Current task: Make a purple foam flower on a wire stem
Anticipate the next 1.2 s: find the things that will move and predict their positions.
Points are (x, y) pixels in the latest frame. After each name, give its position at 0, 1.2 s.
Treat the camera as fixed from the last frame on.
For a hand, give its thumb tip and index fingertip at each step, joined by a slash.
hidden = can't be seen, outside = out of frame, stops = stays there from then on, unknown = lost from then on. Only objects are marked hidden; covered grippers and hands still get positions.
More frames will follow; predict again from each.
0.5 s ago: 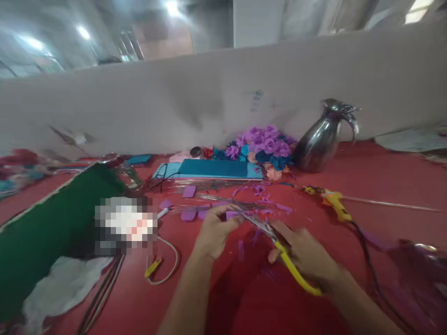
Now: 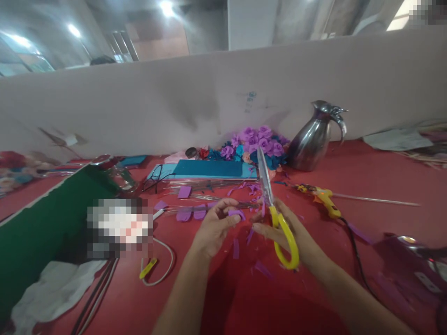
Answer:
stack of purple foam petals: (236, 215) (246, 210)
left hand: (242, 219)/(236, 205) (251, 217)/(252, 222)

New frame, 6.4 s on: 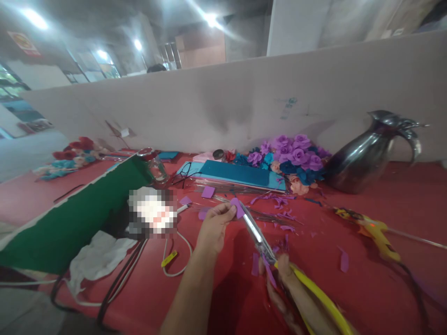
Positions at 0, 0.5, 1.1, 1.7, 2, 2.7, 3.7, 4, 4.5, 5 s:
yellow-handled scissors: hidden hidden (279, 265) (280, 263) (282, 262) (322, 260) (337, 255) stops
stack of purple foam petals: (237, 207) (239, 209) (239, 209) (241, 212) (242, 212) (253, 215) (272, 237) (271, 223) (278, 228) (272, 233)
left hand: (239, 207)/(239, 211) (241, 209)/(241, 212) (242, 209)/(241, 212) (244, 212)/(243, 216) (244, 212)/(243, 214) (252, 215)/(256, 214) (273, 237)/(267, 232) (269, 225)/(267, 220) (275, 227)/(276, 223) (273, 237)/(273, 232)

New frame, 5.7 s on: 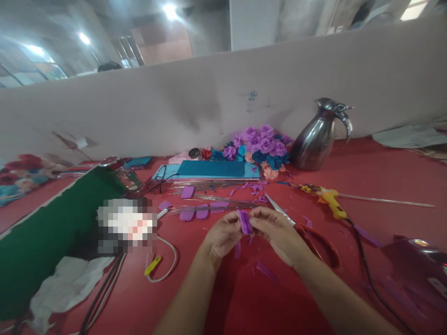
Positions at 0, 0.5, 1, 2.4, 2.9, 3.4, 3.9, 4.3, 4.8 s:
stack of purple foam petals: (244, 221) (246, 220) (247, 221) (249, 209) (245, 215) (244, 219) (244, 218) (245, 207) (248, 211)
left hand: (246, 226)/(246, 220) (246, 225)/(248, 220) (246, 223)/(246, 221) (247, 213)/(247, 208) (245, 215)/(242, 205) (244, 222)/(242, 212) (243, 220)/(241, 211) (239, 211)/(237, 206) (245, 210)/(243, 203)
right hand: (249, 222)/(248, 221) (247, 224)/(247, 221) (249, 221)/(249, 223) (252, 211)/(251, 208) (250, 215)/(249, 214) (249, 220)/(246, 220) (252, 219)/(249, 216) (250, 220)/(252, 199) (256, 216)/(249, 212)

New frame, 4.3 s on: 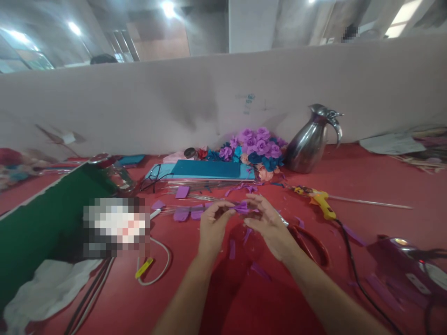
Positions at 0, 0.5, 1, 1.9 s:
left hand: (235, 211)/(233, 207) (241, 211)/(239, 204) (242, 214)/(238, 202) (243, 213)/(241, 212)
right hand: (246, 220)/(248, 199) (251, 217)/(245, 213) stops

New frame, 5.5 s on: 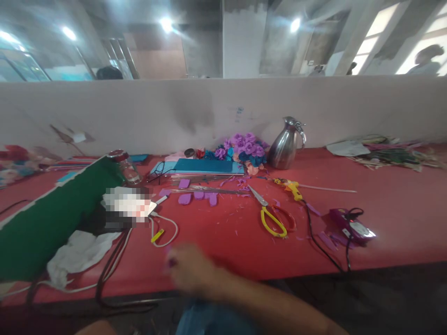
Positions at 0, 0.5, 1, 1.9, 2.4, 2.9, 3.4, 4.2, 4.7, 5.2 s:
thin wire stem: hidden hidden hidden hidden hidden hidden (223, 178) (202, 177) (200, 188) hidden
right hand: (176, 270)/(176, 273) (185, 281)/(185, 279) (261, 208)/(257, 206) (260, 201)/(258, 201) (256, 190)/(254, 190) (274, 217)/(273, 210) (273, 219)/(272, 210) (268, 208)/(266, 204) (217, 203)/(215, 205) (219, 201)/(216, 203)

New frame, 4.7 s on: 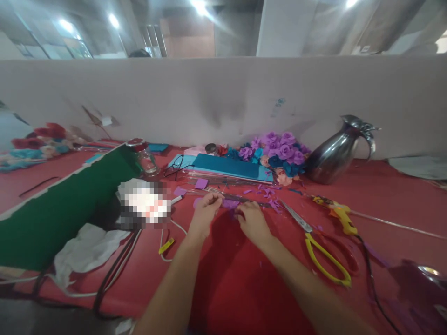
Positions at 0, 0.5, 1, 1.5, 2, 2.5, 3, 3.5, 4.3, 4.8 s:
right hand: (238, 214)/(235, 215) (240, 212)/(237, 214) (241, 212)/(238, 214) (238, 216)/(235, 217) (238, 216)/(233, 212) (239, 213)/(232, 214) (239, 215)/(233, 213) (240, 215)/(235, 215) (248, 204)/(247, 204) (250, 200)/(250, 199)

